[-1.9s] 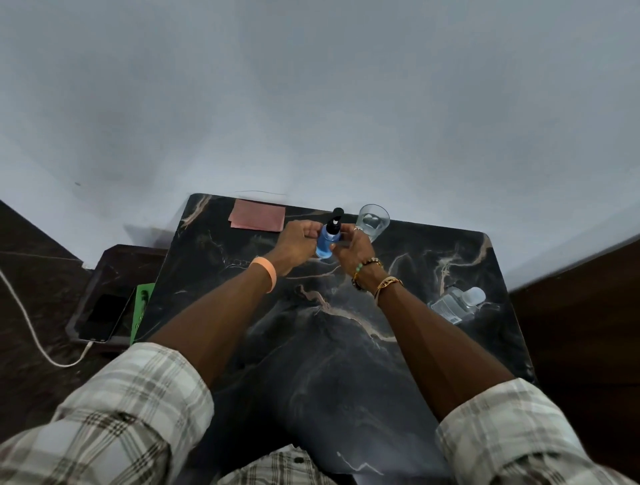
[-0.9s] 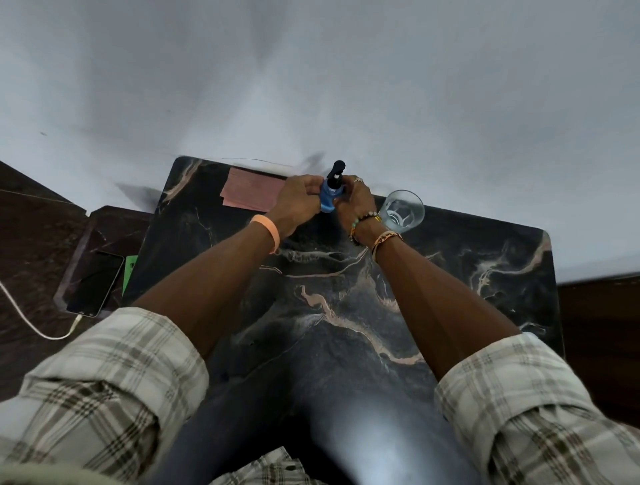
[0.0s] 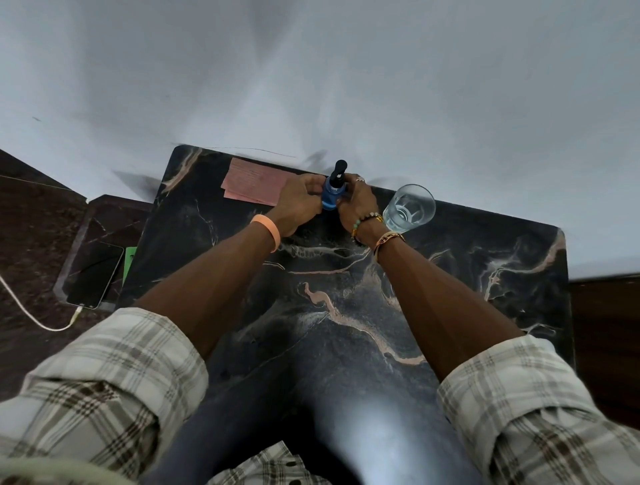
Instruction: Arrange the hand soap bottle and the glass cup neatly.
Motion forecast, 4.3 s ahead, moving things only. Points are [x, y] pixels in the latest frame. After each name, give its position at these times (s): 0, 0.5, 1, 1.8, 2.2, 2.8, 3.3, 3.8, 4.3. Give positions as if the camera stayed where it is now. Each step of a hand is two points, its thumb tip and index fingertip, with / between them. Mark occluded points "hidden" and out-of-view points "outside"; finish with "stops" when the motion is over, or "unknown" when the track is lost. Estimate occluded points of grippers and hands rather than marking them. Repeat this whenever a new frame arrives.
left hand: [319, 210]/[326, 187] [297, 209]/[299, 187] [306, 241]/[312, 218] [475, 290]/[495, 264] [497, 317]/[515, 292] [473, 332]/[483, 309] [478, 333]/[478, 314] [469, 338]/[476, 326] [474, 331]/[485, 318]
right hand: [342, 202]/[339, 181] [347, 215]/[361, 184] [345, 257]/[367, 215] [537, 305]/[559, 261] [619, 361]/[633, 317] [535, 382]/[540, 354] [494, 378]/[499, 355] [485, 375]/[492, 359] [487, 354]/[500, 351]

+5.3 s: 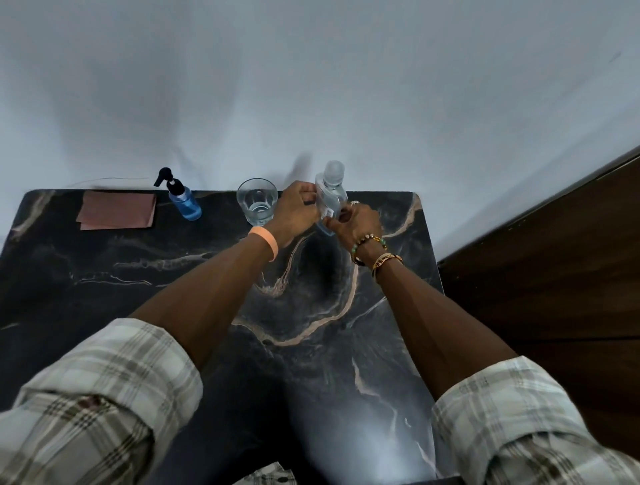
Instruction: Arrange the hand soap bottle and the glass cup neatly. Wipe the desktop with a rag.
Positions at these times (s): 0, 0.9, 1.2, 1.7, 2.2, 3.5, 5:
left hand: [327, 213]/[316, 192] [332, 207]/[330, 183] [332, 209]/[330, 185] [330, 208]/[329, 184] [319, 206]/[314, 179] [161, 202]/[155, 184] [92, 217]/[86, 222]
right hand: [322, 219]/[331, 216] [327, 207]/[337, 206] [327, 210]/[340, 209] [327, 215]/[341, 210] [334, 219]/[353, 205] [165, 207]/[215, 205] [105, 239]/[109, 228]

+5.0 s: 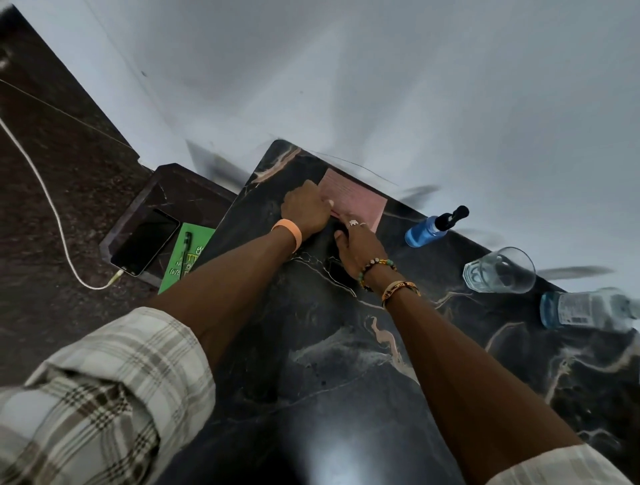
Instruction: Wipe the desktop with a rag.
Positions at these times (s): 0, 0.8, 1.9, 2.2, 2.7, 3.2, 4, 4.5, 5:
folded pink rag: [351, 200] [364, 237] [275, 435] [296, 404] [318, 423] [352, 368] [269, 394] [275, 333] [309, 360]
left hand: [330, 198]/[315, 196] [354, 243]/[344, 229] [216, 402]/[228, 361] [217, 397]/[227, 359] [222, 395]/[230, 367] [280, 374]/[289, 333] [260, 355]/[269, 333] [229, 338]/[235, 316] [274, 335]/[275, 313]
right hand: [338, 230]/[338, 217] [367, 269]/[385, 269] [242, 475]/[247, 438] [266, 419]/[274, 382] [288, 440]/[292, 404] [325, 370]/[336, 340] [242, 443]/[240, 417] [250, 366]/[245, 349] [276, 393]/[275, 368]

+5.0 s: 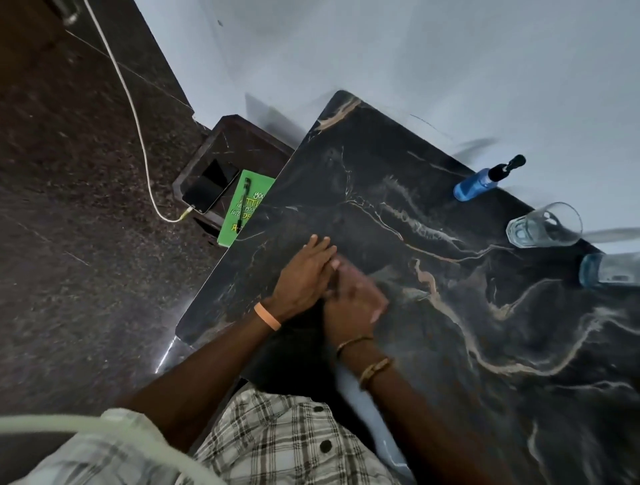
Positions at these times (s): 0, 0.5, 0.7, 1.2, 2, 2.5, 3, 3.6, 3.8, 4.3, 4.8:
folded pink rag: [358, 289] [399, 322] [420, 295] [452, 345] [420, 384] [463, 349] [318, 353] [331, 289] [339, 224] [541, 373] [463, 337]
left hand: [333, 261]/[332, 245] [360, 282]/[363, 264] [387, 297]/[391, 279] [434, 325]/[435, 306] [441, 332]/[440, 315] [371, 317]/[374, 303] [281, 288]/[282, 278] [322, 269]/[325, 255] [314, 252]/[319, 241] [410, 315]/[415, 299] [423, 313]/[429, 298]
right hand: [329, 311]/[328, 293] [379, 328]/[378, 312] [396, 317]/[397, 300] [422, 356]/[420, 347] [406, 414]/[402, 394] [445, 351]/[450, 329] [310, 382]/[297, 366] [302, 320]/[297, 308] [340, 246]/[333, 233] [520, 385]/[520, 371] [455, 354]/[453, 333]

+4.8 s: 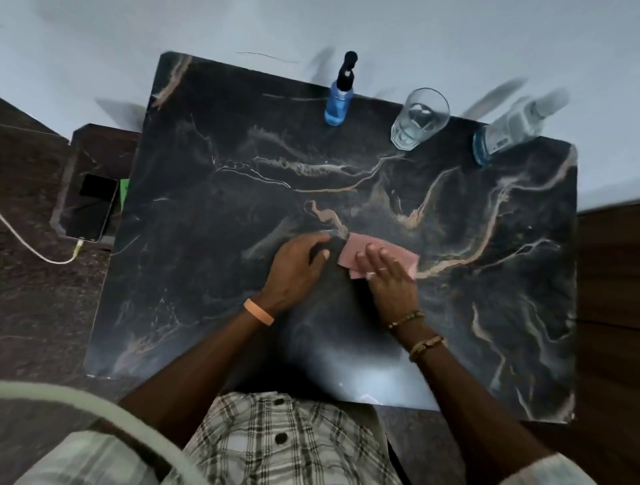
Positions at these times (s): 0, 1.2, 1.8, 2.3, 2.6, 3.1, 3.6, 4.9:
folded pink rag: [379, 258] [363, 313] [275, 227] [274, 347] [307, 306] [407, 290] [538, 297] [552, 336]
left hand: [325, 251]/[328, 234] [336, 318]/[340, 311] [257, 273]/[256, 243] [272, 356]/[275, 335] [289, 291]/[291, 271] [395, 268]/[391, 254] [526, 271]/[518, 259] [536, 315]/[529, 295]
right hand: [376, 277]/[371, 258] [345, 335]/[340, 315] [270, 258]/[255, 240] [273, 349]/[266, 336] [319, 294]/[311, 279] [410, 323]/[418, 303] [543, 329]/[552, 311] [574, 363]/[578, 360]

